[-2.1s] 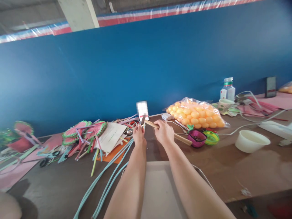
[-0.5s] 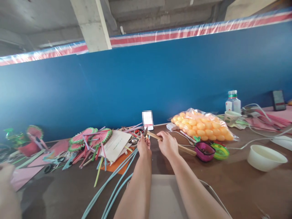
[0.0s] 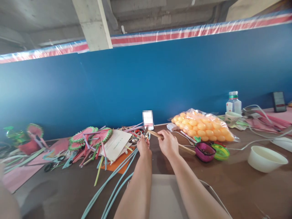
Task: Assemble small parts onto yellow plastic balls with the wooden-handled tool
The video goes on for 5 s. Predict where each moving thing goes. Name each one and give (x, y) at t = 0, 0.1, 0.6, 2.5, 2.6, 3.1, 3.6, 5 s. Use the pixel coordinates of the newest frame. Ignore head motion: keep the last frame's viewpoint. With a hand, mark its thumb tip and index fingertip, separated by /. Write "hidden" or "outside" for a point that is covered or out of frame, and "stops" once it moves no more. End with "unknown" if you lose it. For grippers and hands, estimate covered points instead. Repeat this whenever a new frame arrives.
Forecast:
wooden-handled hammer: (161, 137) (161, 138) (163, 140) (187, 163) stops
left hand: (142, 134)/(144, 136) (142, 134)/(144, 137) (141, 135)/(143, 138) (148, 134)/(150, 137) stops

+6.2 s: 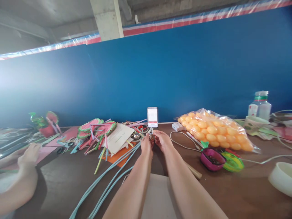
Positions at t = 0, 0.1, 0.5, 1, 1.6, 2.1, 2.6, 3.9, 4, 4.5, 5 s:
light blue cords with metal end fitting: (114, 165) (114, 165) (141, 154) (109, 173) (109, 171) (108, 172) (108, 172) stops
left hand: (148, 133)/(150, 135) (147, 133)/(150, 135) (137, 125)/(139, 127) (138, 136)/(141, 137) stops
right hand: (153, 131)/(155, 132) (153, 131)/(154, 132) (152, 132)/(155, 132) (150, 133)/(151, 132) (147, 137)/(147, 137) (146, 137)/(147, 137) stops

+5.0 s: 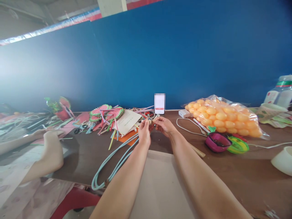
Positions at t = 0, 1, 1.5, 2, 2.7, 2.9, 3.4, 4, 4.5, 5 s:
wooden-handled hammer: (194, 148) (194, 148) (194, 148) (194, 148) (175, 135) (177, 131) (174, 129) stops
right hand: (152, 120)/(155, 121) (153, 120)/(156, 122) (151, 122)/(154, 122) (159, 115)/(160, 118) (180, 138)/(181, 137) (182, 136)/(182, 132) (181, 135)/(180, 130) stops

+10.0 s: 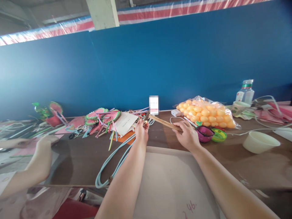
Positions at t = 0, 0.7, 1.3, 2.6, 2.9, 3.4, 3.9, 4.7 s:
wooden-handled hammer: (168, 124) (175, 130) (175, 133) (178, 136) (178, 136) (178, 136) (178, 136) hidden
left hand: (142, 119)/(142, 119) (145, 117)/(143, 116) (146, 117)/(148, 118) (157, 124)/(155, 124) (158, 124)/(155, 125) (158, 124)/(156, 125) (158, 124)/(155, 125) (155, 123)/(154, 125)
right hand: (175, 129)/(174, 125) (179, 133)/(178, 131) (178, 135)/(178, 135) (205, 133)/(204, 134) (207, 134)/(204, 135) (208, 136)/(206, 135) (204, 128)/(204, 129) (157, 119)/(161, 121)

